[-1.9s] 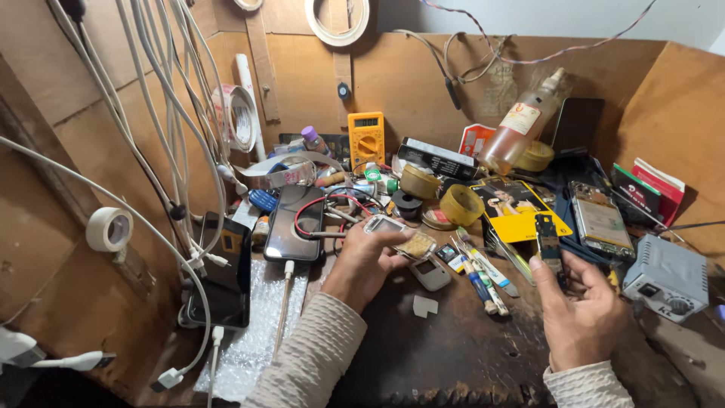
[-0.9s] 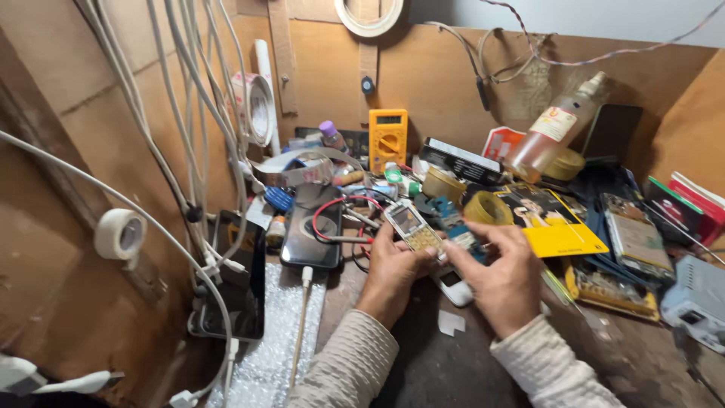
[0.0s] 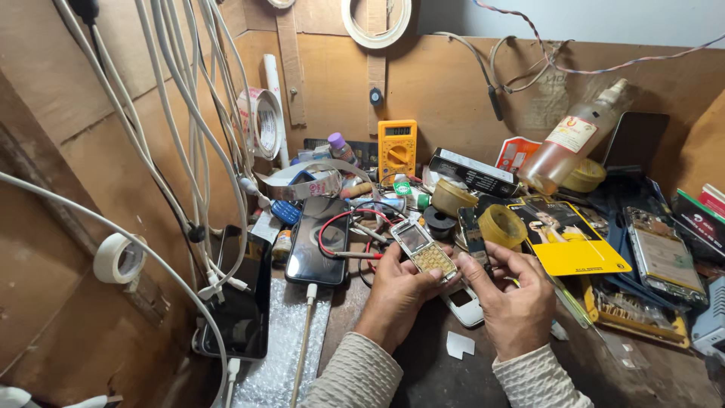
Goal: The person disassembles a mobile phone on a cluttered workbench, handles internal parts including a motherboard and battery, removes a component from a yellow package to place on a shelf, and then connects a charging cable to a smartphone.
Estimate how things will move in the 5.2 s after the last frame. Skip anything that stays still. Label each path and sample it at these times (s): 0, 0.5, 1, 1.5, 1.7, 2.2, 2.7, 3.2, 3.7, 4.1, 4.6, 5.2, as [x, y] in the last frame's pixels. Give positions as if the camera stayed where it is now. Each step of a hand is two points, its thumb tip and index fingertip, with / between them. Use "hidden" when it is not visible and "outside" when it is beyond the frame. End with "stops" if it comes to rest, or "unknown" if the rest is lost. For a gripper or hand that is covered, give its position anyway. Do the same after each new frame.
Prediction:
phone front housing with keypad: [424, 252] [425, 252] [426, 256] [426, 258] [425, 256] [419, 254] [416, 254] [417, 257] [440, 270] [446, 274] [453, 279] [456, 255]
blue phone motherboard: [472, 237] [453, 244] [434, 250] [433, 252] [430, 251] [423, 250] [418, 250] [420, 255] [442, 268] [447, 272] [454, 277] [456, 252]
left hand: [440, 273]/[431, 240] [392, 234]/[432, 230] [398, 237]/[423, 243] [399, 236]/[430, 237] [396, 236]/[431, 232] [397, 242]/[422, 235] [404, 242]/[425, 236] [423, 249]/[431, 241] [445, 261]/[455, 239] [452, 269]/[458, 240] [461, 275]/[467, 241] [454, 262]/[450, 247]
right hand: [464, 261]/[486, 245] [446, 268]/[469, 244] [427, 269]/[451, 243] [426, 269]/[450, 242] [462, 248]/[469, 237] [432, 283]/[439, 246] [430, 288]/[438, 249] [465, 258]/[464, 243] [472, 253]/[455, 252] [464, 256]/[457, 260] [465, 258]/[462, 262] [493, 244]/[494, 234]

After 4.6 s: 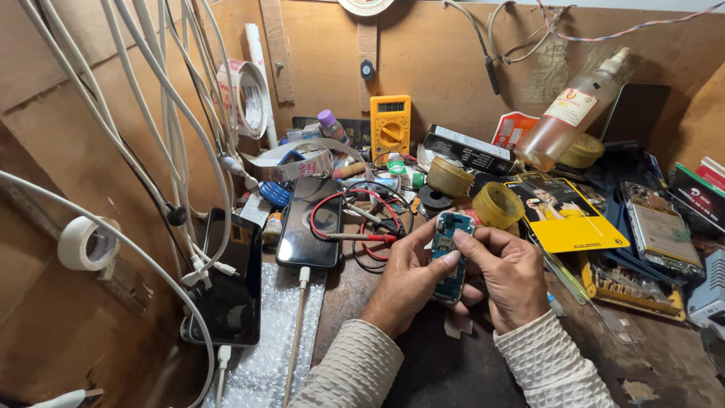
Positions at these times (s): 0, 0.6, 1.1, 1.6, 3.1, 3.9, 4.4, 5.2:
phone front housing with keypad: [449, 257] [452, 233] [452, 244] [449, 237] [422, 264] stops
blue phone motherboard: [450, 255] [452, 229] [454, 241] [451, 235] [423, 262] stops
left hand: [458, 253]/[463, 218] [450, 240]/[446, 225] [446, 241]/[431, 219] [431, 224]/[428, 214] [436, 237]/[436, 224] stops
right hand: [462, 236]/[458, 240] [490, 220]/[490, 210] [486, 221]/[481, 220] [485, 227]/[481, 229] [448, 235]/[443, 226] [448, 244]/[442, 224] [448, 233]/[447, 224] [442, 226]/[447, 224]

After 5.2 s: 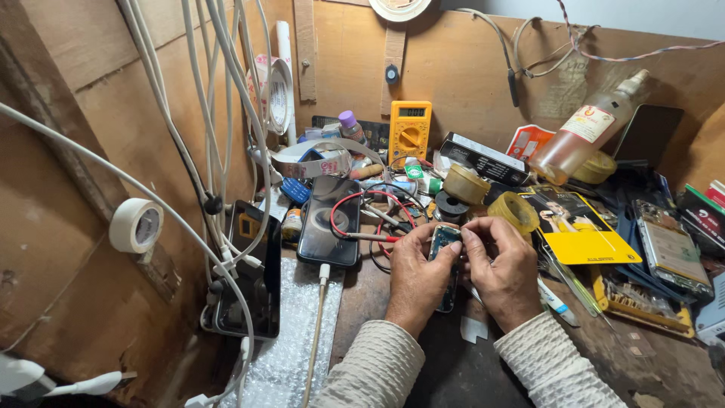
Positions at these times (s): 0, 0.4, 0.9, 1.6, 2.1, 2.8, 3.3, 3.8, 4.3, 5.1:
right hand: [465, 233]/[470, 231] [464, 234]/[468, 230] [465, 233]/[469, 230] [470, 233]/[473, 233] [465, 233]/[470, 230] [464, 233]/[469, 230] [465, 233]/[469, 230] [464, 235]/[463, 232] [474, 235]/[468, 231] [479, 233]/[468, 234]

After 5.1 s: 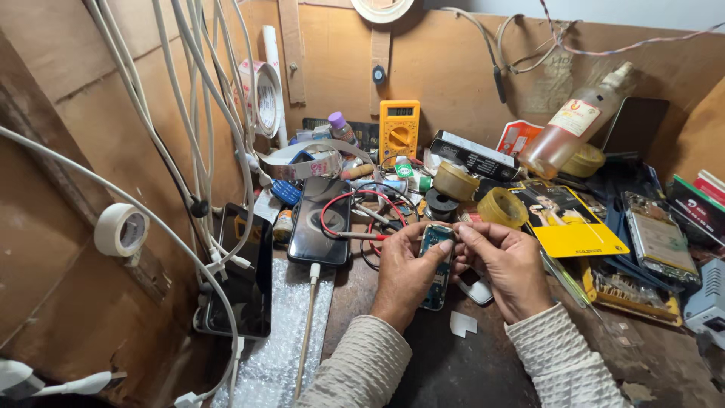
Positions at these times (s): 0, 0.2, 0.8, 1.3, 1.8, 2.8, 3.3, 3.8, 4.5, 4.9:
phone front housing with keypad: [435, 266] [436, 268] [436, 269] [444, 278] [442, 253] [418, 234] stops
blue phone motherboard: [436, 265] [437, 267] [437, 268] [445, 276] [442, 250] [420, 231] stops
left hand: [449, 241]/[451, 230] [450, 243]/[451, 232] [452, 244]/[452, 232] [463, 257]/[462, 229] [392, 203]/[414, 216] [425, 235]/[391, 199] [426, 239]/[400, 200] stops
right hand: [468, 229]/[458, 230] [464, 230]/[459, 234] [459, 233]/[455, 234] [474, 226]/[454, 233] [486, 233]/[473, 233] [453, 262]/[451, 249] [450, 264]/[448, 251] [449, 266]/[449, 251] [444, 266]/[447, 258] [447, 267]/[449, 258]

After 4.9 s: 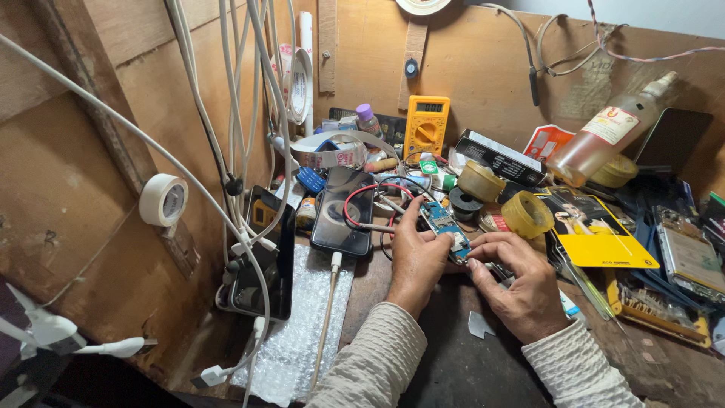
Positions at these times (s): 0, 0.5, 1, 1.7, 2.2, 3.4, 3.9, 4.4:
right hand: [473, 265]/[475, 257] [472, 272]/[471, 254] [470, 276]/[466, 259] [471, 275]/[466, 257] [469, 278]/[462, 261] [572, 273]/[567, 240] [542, 239]/[536, 238] [462, 267]/[466, 248]

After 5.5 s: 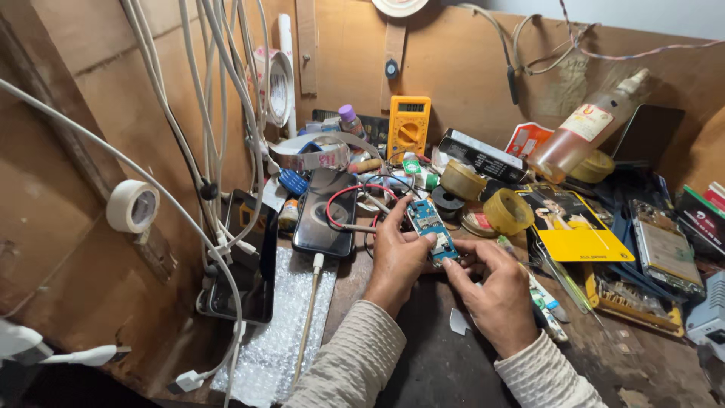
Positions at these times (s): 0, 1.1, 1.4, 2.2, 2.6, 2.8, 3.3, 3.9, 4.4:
blue phone motherboard: [432, 231] [439, 225] [444, 233] [442, 242] [438, 242] [439, 237] [426, 237] [425, 234] [431, 241]
white phone back frame: [477, 279] [477, 279] [477, 279] [477, 279] [477, 279] [477, 279] [478, 274] [513, 252] [505, 239]
blue-handled tool: [542, 312] [542, 312] [542, 312] [542, 312] [542, 312] [542, 312] [535, 315] [528, 319] [471, 300]
left hand: [434, 235]/[413, 194] [439, 229]/[425, 200] [446, 233]/[440, 215] [447, 217]/[445, 213] [442, 226]/[444, 218] [443, 220]/[445, 217] [386, 201]/[425, 210] [388, 194]/[425, 204] [392, 200]/[429, 208]
right hand: [447, 264]/[454, 244] [463, 247]/[462, 234] [466, 247]/[461, 244] [455, 264]/[457, 256] [516, 238]/[513, 233] [558, 260]/[554, 261] [462, 293]/[494, 274] [528, 264]/[516, 275] [534, 251]/[501, 250]

